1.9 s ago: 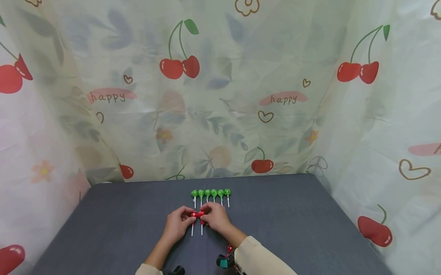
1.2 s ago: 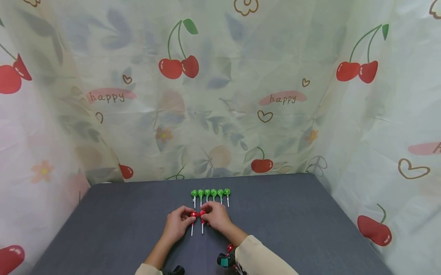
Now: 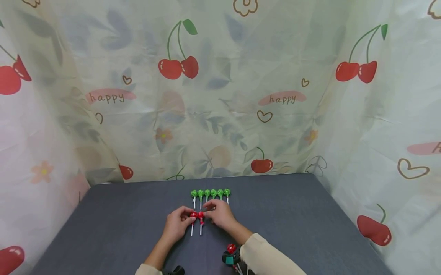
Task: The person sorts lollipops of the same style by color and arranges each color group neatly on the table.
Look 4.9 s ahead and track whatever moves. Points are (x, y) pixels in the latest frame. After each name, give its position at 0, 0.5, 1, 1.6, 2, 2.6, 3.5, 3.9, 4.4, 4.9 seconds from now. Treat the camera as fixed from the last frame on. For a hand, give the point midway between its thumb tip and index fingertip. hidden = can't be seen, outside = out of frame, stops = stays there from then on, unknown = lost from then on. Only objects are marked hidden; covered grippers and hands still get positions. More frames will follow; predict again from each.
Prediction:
red lollipop: (232, 250) (232, 250) (232, 250) (232, 250) (233, 254) (234, 252) (227, 216) (221, 211) (215, 214) (210, 220)
right hand: (205, 208) (212, 206) (219, 218) (227, 239) (230, 246) (231, 243) (224, 208) (219, 202) (214, 207) (209, 212)

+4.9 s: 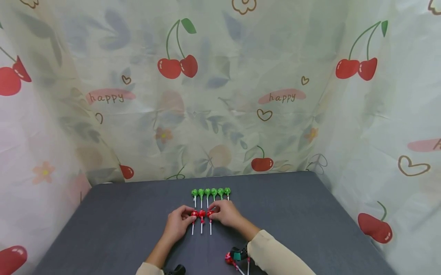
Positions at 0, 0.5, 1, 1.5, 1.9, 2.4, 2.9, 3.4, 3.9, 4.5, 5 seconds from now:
right hand: (210, 211) (209, 210) (209, 210) (209, 210) (209, 211) (210, 210) (210, 210) (211, 210) (214, 208) (221, 221) (224, 238)

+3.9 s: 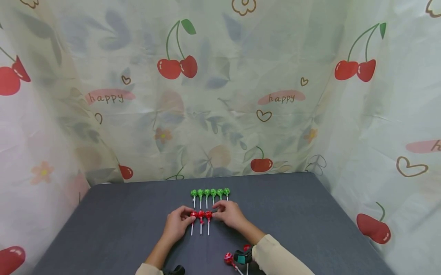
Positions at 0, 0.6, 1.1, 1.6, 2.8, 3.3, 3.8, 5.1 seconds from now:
pinkish-red lollipop: (231, 261) (231, 261) (231, 261) (232, 262) (230, 248) (226, 223) (222, 216) (219, 218)
right hand: (213, 209) (220, 221) (224, 239) (225, 248) (224, 241) (221, 215) (218, 206) (218, 210)

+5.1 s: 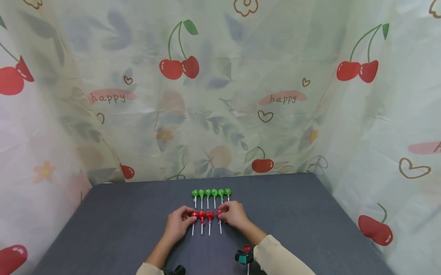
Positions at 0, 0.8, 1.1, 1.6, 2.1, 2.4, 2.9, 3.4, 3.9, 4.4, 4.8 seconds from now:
red lollipop: (248, 250) (248, 250) (248, 250) (248, 250) (248, 250) (248, 250) (248, 250) (248, 254) (241, 235) (234, 221) (231, 218)
right hand: (219, 210) (217, 211) (217, 210) (221, 208) (228, 215) (234, 224) (240, 239) (244, 244) (238, 226) (232, 212) (228, 209)

